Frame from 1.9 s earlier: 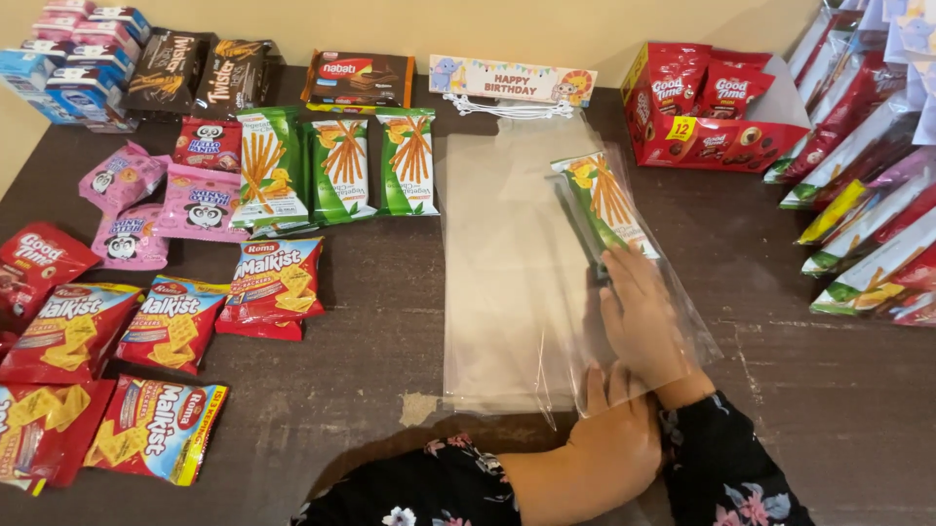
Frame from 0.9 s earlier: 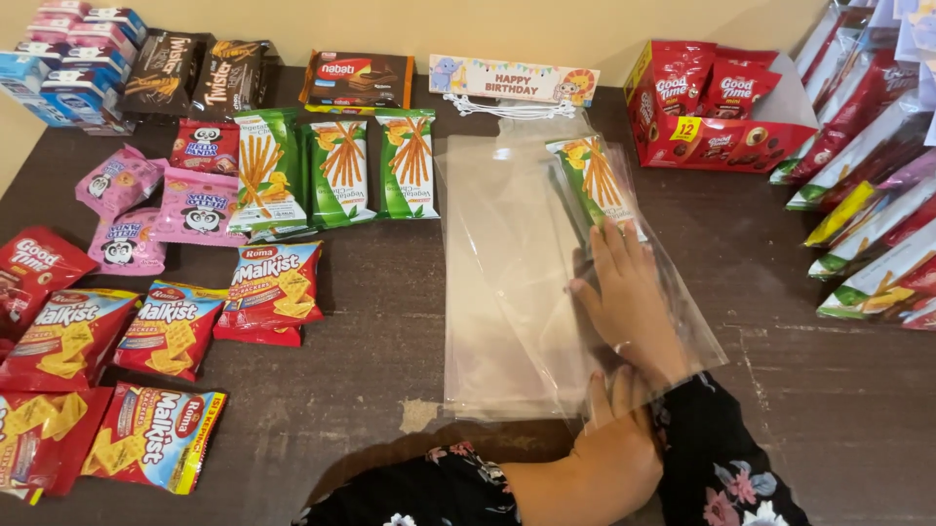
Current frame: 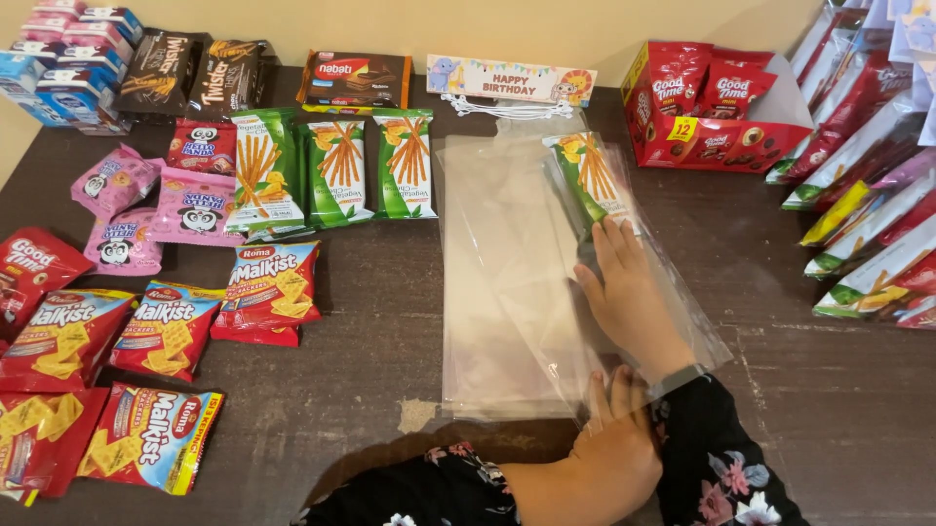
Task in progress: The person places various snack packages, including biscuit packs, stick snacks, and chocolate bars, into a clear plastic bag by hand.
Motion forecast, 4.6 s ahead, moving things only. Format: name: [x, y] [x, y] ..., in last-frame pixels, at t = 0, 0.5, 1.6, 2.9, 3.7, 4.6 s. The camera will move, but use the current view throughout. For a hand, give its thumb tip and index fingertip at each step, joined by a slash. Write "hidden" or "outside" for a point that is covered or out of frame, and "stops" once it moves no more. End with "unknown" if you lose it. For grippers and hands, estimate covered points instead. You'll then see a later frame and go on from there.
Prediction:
green vegetable stick snack pack: [592, 188] [590, 189] [599, 189] [601, 192] [590, 212] [590, 212]
clear plastic bag: [603, 281] [603, 281] [608, 279] [604, 282] [594, 287] [572, 298]
left hand: [656, 434]/[649, 392] [651, 435]/[657, 395] [652, 437]/[653, 389] [677, 477]/[659, 485] [488, 266]/[496, 253] [452, 256]/[455, 240]
right hand: [581, 270]/[598, 227] [576, 276]/[596, 225] [581, 278]/[603, 227] [565, 305]/[555, 264] [546, 333]/[540, 279] [560, 414]/[553, 345]

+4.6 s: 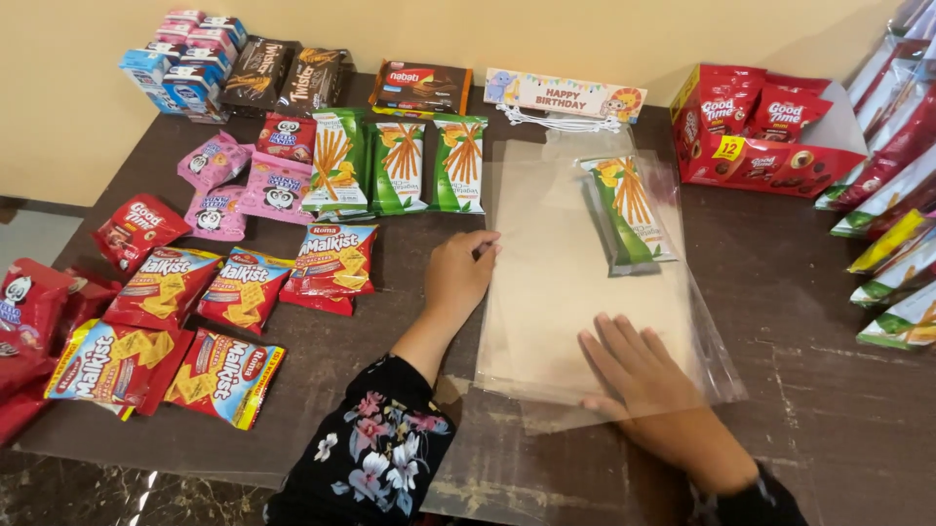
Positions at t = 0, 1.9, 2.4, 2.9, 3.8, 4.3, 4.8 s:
small blue and brown milk carton: [205, 114] [205, 114] [196, 95] [210, 99] [620, 420] [634, 432] [641, 435]
left hand: [494, 249]/[498, 235] [201, 128]/[167, 73] [189, 125]/[171, 69] [227, 122]/[179, 109] [598, 462]/[592, 428] [594, 451]/[596, 398] [586, 450]/[597, 399]
right hand: [584, 404]/[583, 338] [471, 394]/[469, 379] unknown

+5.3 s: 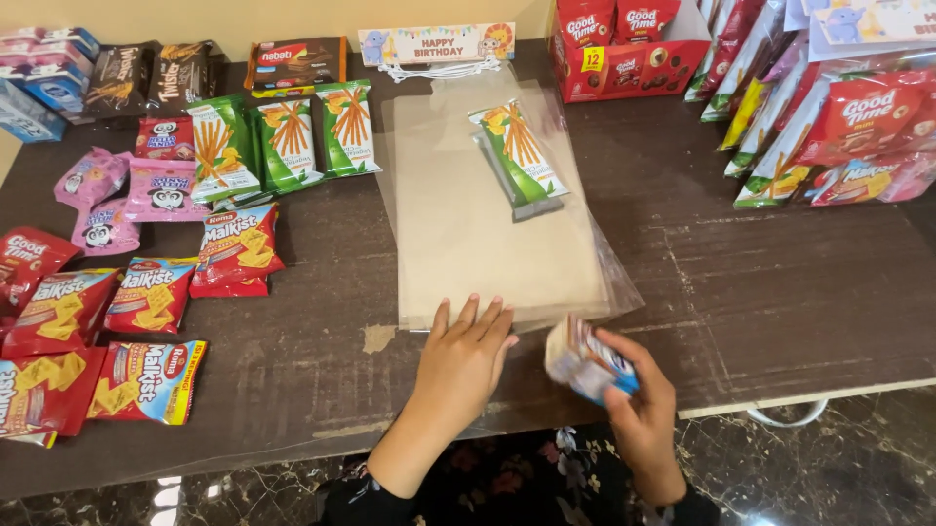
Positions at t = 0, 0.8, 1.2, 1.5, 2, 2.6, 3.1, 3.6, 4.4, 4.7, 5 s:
clear plastic bag: [522, 226] [525, 233] [526, 238] [526, 235] [527, 235] [525, 239] [528, 237] [529, 240] [531, 244] stops
small blue and brown milk carton: [591, 362] [547, 335] [526, 306] [530, 305] [520, 282] [515, 277] [511, 269] [501, 214] [481, 201] [486, 183] [488, 185]
left hand: [514, 342]/[511, 312] [539, 333]/[532, 310] [541, 343]/[535, 316] [543, 343]/[536, 317] [545, 344]/[536, 316] [543, 404]/[544, 405] [575, 396]/[550, 336] [580, 403]/[554, 345] [584, 405]/[551, 344] stops
right hand: [605, 387]/[600, 341] [531, 373]/[563, 319] [537, 356]/[549, 307] [537, 385]/[540, 347] [515, 362]/[523, 307] [519, 343]/[504, 305] [542, 327]/[499, 291] [486, 281]/[486, 231] [471, 275]/[464, 218] [455, 258]/[467, 202] [480, 273]/[480, 219]

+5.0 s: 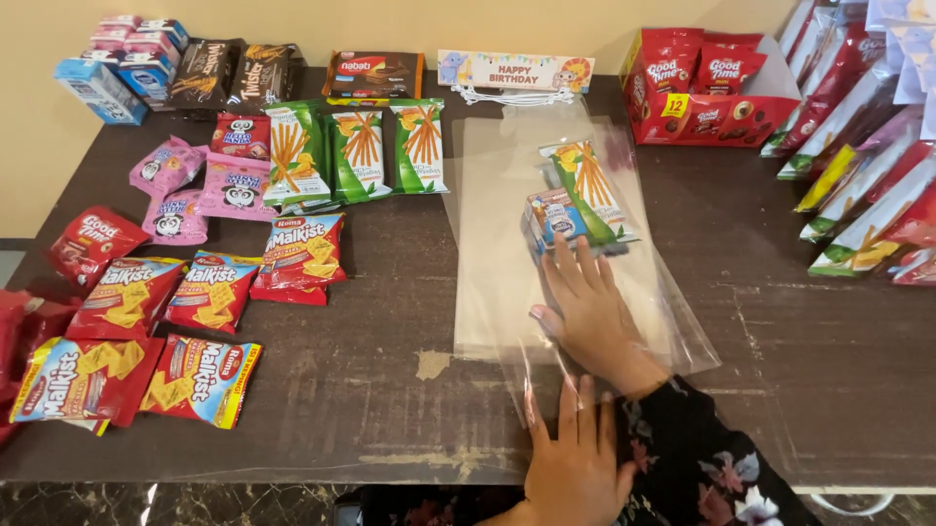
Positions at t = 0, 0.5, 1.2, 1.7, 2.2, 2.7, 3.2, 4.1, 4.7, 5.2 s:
small blue and brown milk carton: [556, 219] [552, 201] [553, 204] [550, 193] [542, 180] [541, 175] stops
left hand: [638, 465]/[611, 397] [630, 467]/[605, 393] [634, 468]/[629, 385] [626, 452]/[630, 396] [638, 438]/[628, 398] [645, 442]/[633, 398] [648, 449]/[634, 400] [647, 451]/[631, 402] [618, 432]/[604, 400] [609, 426]/[599, 395]
right hand: [537, 308]/[544, 253] [523, 283]/[544, 224] [515, 309]/[529, 253] [517, 273]/[543, 219] [506, 259]/[535, 208] [513, 253]/[530, 203] [508, 248]/[532, 203] [525, 250]/[550, 209] [506, 254]/[523, 211] [511, 235]/[522, 194]

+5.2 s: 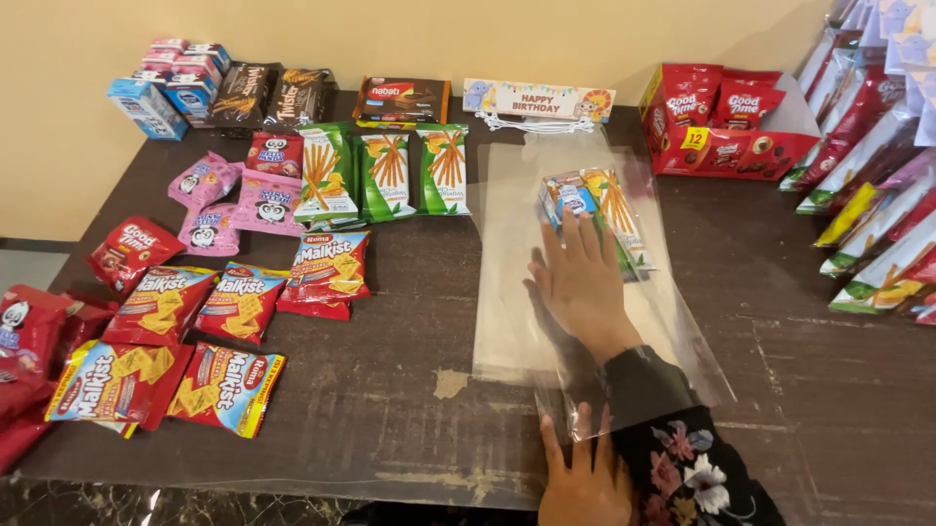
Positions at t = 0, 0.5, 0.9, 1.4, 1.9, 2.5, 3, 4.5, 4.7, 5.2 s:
clear plastic bag: [614, 307] [614, 304] [607, 299] [606, 302] [612, 303] [616, 302] [612, 301] [599, 292] stops
brown Nabati wafer pack: [402, 101] [402, 101] [402, 101] [402, 101] [402, 101] [402, 101] [402, 101] [410, 95] [414, 91] [440, 48]
left hand: [631, 457]/[620, 424] outside/[649, 504] [501, 279]/[509, 255] [504, 281]/[502, 247] [499, 280]/[495, 247] [499, 281]/[494, 248] [501, 283]/[491, 250] [383, 128]/[392, 108] [385, 126]/[394, 114] [403, 70]/[412, 54]
right hand: [536, 261]/[548, 221] [547, 250]/[557, 207] [544, 249]/[545, 211] [548, 251]/[548, 214] [537, 259]/[545, 221] [542, 257]/[558, 225] [549, 316]/[563, 267] unknown

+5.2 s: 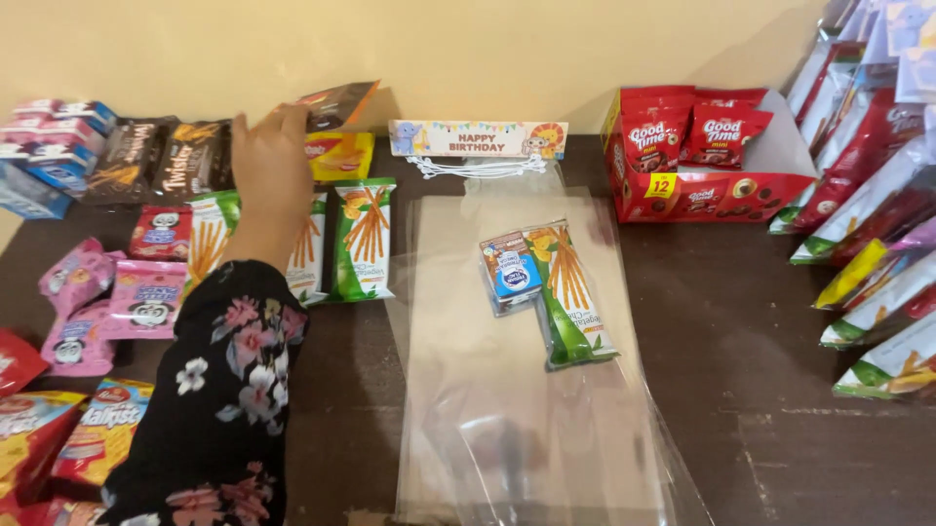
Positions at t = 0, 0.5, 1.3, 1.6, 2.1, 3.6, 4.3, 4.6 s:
brown Nabati wafer pack: [331, 108] [443, 279] [476, 513] [471, 507] [487, 486] [470, 470] [469, 480] [467, 486]
left hand: [299, 131]/[306, 111] [407, 308]/[408, 277] [472, 478]/[479, 456] [476, 474]/[485, 465] [480, 468]/[487, 446] [460, 437]/[469, 415] [469, 455]/[475, 434] [474, 464]/[479, 437]

